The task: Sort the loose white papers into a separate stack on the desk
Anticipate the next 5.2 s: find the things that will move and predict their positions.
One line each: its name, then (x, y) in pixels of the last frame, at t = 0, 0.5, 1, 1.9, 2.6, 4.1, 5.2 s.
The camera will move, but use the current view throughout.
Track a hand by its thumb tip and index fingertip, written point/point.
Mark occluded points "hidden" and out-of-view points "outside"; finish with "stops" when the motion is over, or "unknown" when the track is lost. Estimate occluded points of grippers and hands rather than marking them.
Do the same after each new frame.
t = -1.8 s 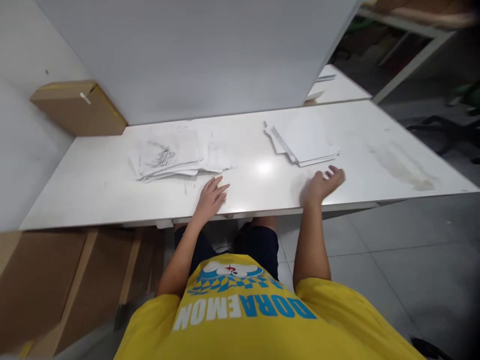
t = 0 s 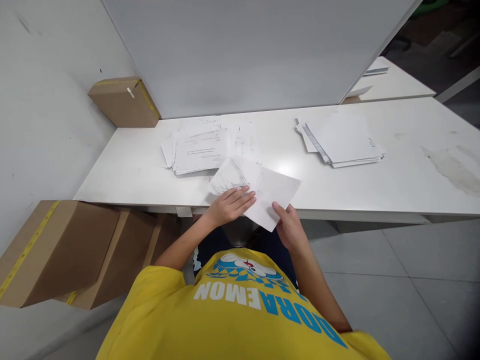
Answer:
white sheet with pencil scribbles: (255, 190) (298, 195) (309, 200) hidden hidden hidden hidden
white sheet with printed text: (200, 152) (200, 149) (257, 154) (346, 199) (351, 172) (368, 176) (284, 217)
left hand: (240, 205)/(257, 200) (200, 163)/(204, 162) (246, 170)/(255, 165) (306, 187)/(295, 162) (295, 162)/(289, 152) (309, 159)/(307, 141) (244, 208)/(233, 194)
right hand: (275, 203)/(270, 198) (312, 209)/(315, 206) (327, 212)/(328, 210) (350, 216)/(353, 207) (379, 184)/(386, 176) (392, 188)/(385, 182) (314, 219)/(306, 214)

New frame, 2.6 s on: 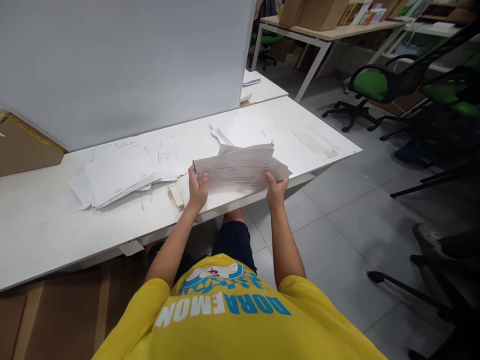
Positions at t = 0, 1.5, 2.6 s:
white sheet with printed text: (240, 172) (251, 172) (213, 224)
left hand: (206, 173)/(202, 165) (215, 167)/(212, 152) (185, 227)/(173, 217)
right hand: (267, 172)/(272, 164) (275, 172)/(273, 168) (241, 213)/(237, 210)

